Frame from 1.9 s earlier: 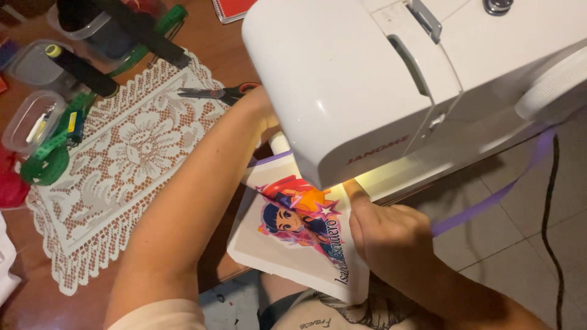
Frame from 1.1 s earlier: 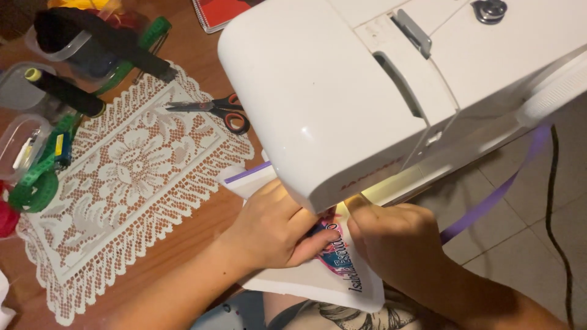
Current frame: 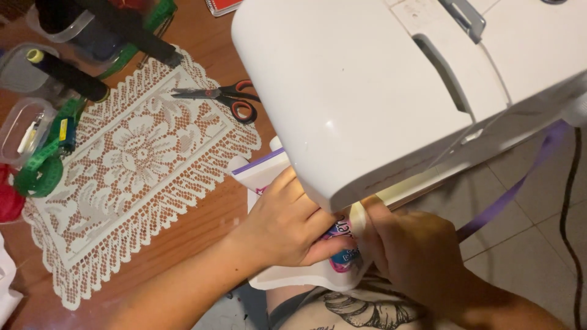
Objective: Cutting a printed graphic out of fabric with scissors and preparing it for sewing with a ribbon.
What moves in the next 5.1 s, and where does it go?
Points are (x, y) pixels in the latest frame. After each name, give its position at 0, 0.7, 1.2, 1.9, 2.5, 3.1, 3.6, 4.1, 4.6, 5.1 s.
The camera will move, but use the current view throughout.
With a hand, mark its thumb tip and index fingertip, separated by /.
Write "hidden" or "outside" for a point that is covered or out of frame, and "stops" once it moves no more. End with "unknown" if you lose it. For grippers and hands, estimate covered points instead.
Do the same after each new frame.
white fabric with cartoon print: (328, 234) (332, 234) (330, 230) (329, 236) (333, 238) (333, 236) (296, 211) (282, 195) (279, 189) (273, 187)
purple ribbon: (503, 202) (500, 195) (498, 190) (491, 191) (498, 188) (493, 185) (492, 186) (479, 189) (491, 188) (490, 186)
left hand: (352, 242)/(332, 211) (360, 248)/(343, 206) (358, 247)/(338, 196) (361, 261)/(343, 209) (363, 267)/(356, 204) (363, 265)/(351, 203) (361, 256)/(343, 197) (362, 268)/(342, 212) (359, 271)/(352, 210) (358, 277)/(348, 208)
right hand: (363, 221)/(369, 203) (388, 237)/(387, 242) (376, 214)/(388, 231) (380, 219)/(375, 207) (379, 226)/(373, 206) (366, 240)/(390, 233) (377, 211)/(394, 235) (378, 216)/(372, 206) (377, 227)/(375, 199) (387, 233)/(382, 230)

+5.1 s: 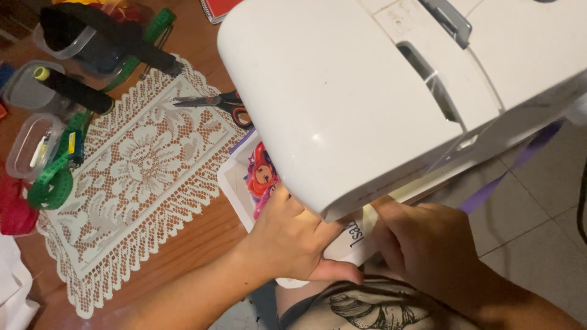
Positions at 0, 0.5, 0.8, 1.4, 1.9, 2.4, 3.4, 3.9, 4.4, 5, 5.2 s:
white fabric with cartoon print: (273, 192) (270, 187) (268, 183) (270, 187) (272, 186) (269, 184) (265, 176) (267, 176) (267, 174) (266, 174) (261, 173)
purple ribbon: (495, 184) (494, 181) (494, 181) (496, 189) (494, 187) (491, 181) (484, 182) (493, 181) (495, 177) (496, 179) (475, 177)
left hand: (361, 282)/(349, 211) (364, 278)/(346, 210) (359, 272)/(335, 212) (356, 281)/(348, 214) (362, 285)/(354, 215) (356, 277)/(342, 218) (349, 266)/(325, 219) (347, 268)/(325, 217) (348, 260)/(323, 215) (351, 264)/(327, 209) (351, 265)/(324, 210)
right hand: (391, 235)/(385, 232) (382, 233)/(403, 239) (381, 205)/(403, 234) (386, 226)/(371, 203) (392, 228)/(373, 208) (355, 272)/(400, 253) (379, 218)/(382, 223) (384, 234)/(394, 251) (387, 228)/(400, 245) (383, 211)/(398, 234) (376, 217)/(391, 239)

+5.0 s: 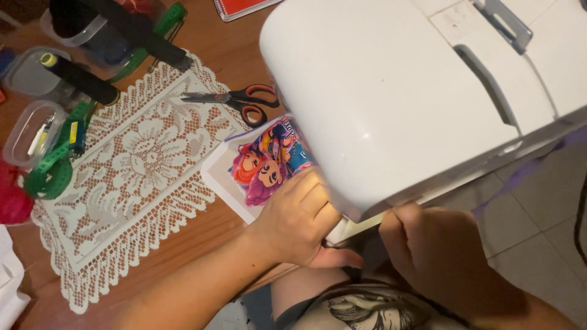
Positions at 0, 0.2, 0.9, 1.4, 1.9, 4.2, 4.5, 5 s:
white fabric with cartoon print: (277, 172) (273, 171) (276, 175) (283, 188) (280, 193) (281, 202) (278, 202) (276, 198)
purple ribbon: (507, 188) (490, 185) (484, 186) (492, 181) (489, 184) (461, 196) stops
left hand: (364, 266)/(340, 210) (364, 267)/(337, 211) (364, 273)/(328, 217) (384, 283)/(349, 208) (386, 282)/(339, 216) (284, 122)/(286, 111) (256, 129)/(260, 125) (213, 128)/(223, 126)
right hand: (393, 215)/(406, 238) (386, 220)/(400, 243) (373, 229)/(391, 247) (386, 213)/(401, 237) (379, 218)/(396, 249) (434, 286)/(455, 293) (406, 137)/(415, 141) (427, 188)/(441, 183)

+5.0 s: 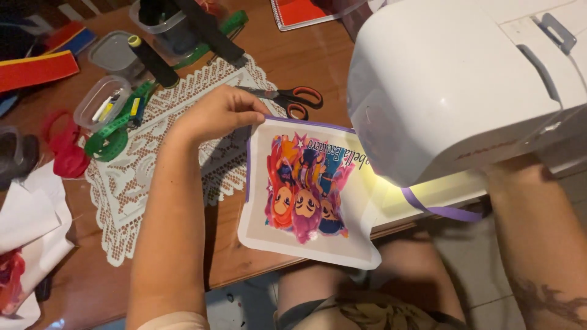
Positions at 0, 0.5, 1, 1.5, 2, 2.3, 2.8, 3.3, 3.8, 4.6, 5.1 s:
white fabric with cartoon print: (308, 191) (325, 222) (332, 232) (334, 234) (336, 227) (329, 222) (338, 226) (343, 230) (336, 221) (328, 212) (330, 215)
purple ribbon: (445, 211) (434, 196) (529, 210) (500, 211) (512, 210) (512, 206) (532, 210) (536, 209) (530, 201) (517, 199) (526, 214)
left hand: (264, 119)/(272, 120) (312, 153)/(311, 153) (387, 224)/(370, 190) (391, 245)/(372, 205) (394, 251)/(399, 204) (342, 106)/(348, 118) (352, 101)/(363, 101) (361, 180)/(358, 175) (398, 224)/(381, 200) (404, 236)/(385, 209) (405, 251)/(392, 208)
right hand: (455, 191)/(467, 191) (430, 184)/(440, 180) (428, 193)/(438, 201) (414, 212)/(409, 235) (414, 215)/(408, 205) (418, 216)/(403, 196) (426, 213)/(413, 194) (427, 212)/(409, 198) (429, 209)/(419, 221) (416, 215)/(418, 227) (416, 225)/(411, 216)

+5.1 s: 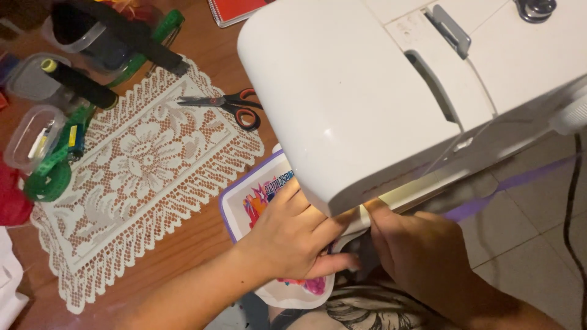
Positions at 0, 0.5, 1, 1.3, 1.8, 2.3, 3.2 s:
white fabric with cartoon print: (284, 229) (286, 231) (286, 228) (286, 224) (282, 215) (283, 215) (279, 205)
purple ribbon: (486, 200) (479, 196) (485, 190) (487, 185) (487, 192) (496, 197) (496, 186)
left hand: (360, 263)/(346, 215) (361, 268)/(347, 212) (359, 264)/(338, 203) (356, 257)/(332, 203) (359, 272)/(334, 215) (359, 274)/(346, 212) (361, 262)/(335, 205)
right hand: (378, 225)/(373, 214) (385, 229)/(372, 206) (392, 232)/(393, 246) (382, 213)/(390, 232) (377, 218)/(380, 224) (378, 231)/(373, 212) (386, 214)/(390, 229)

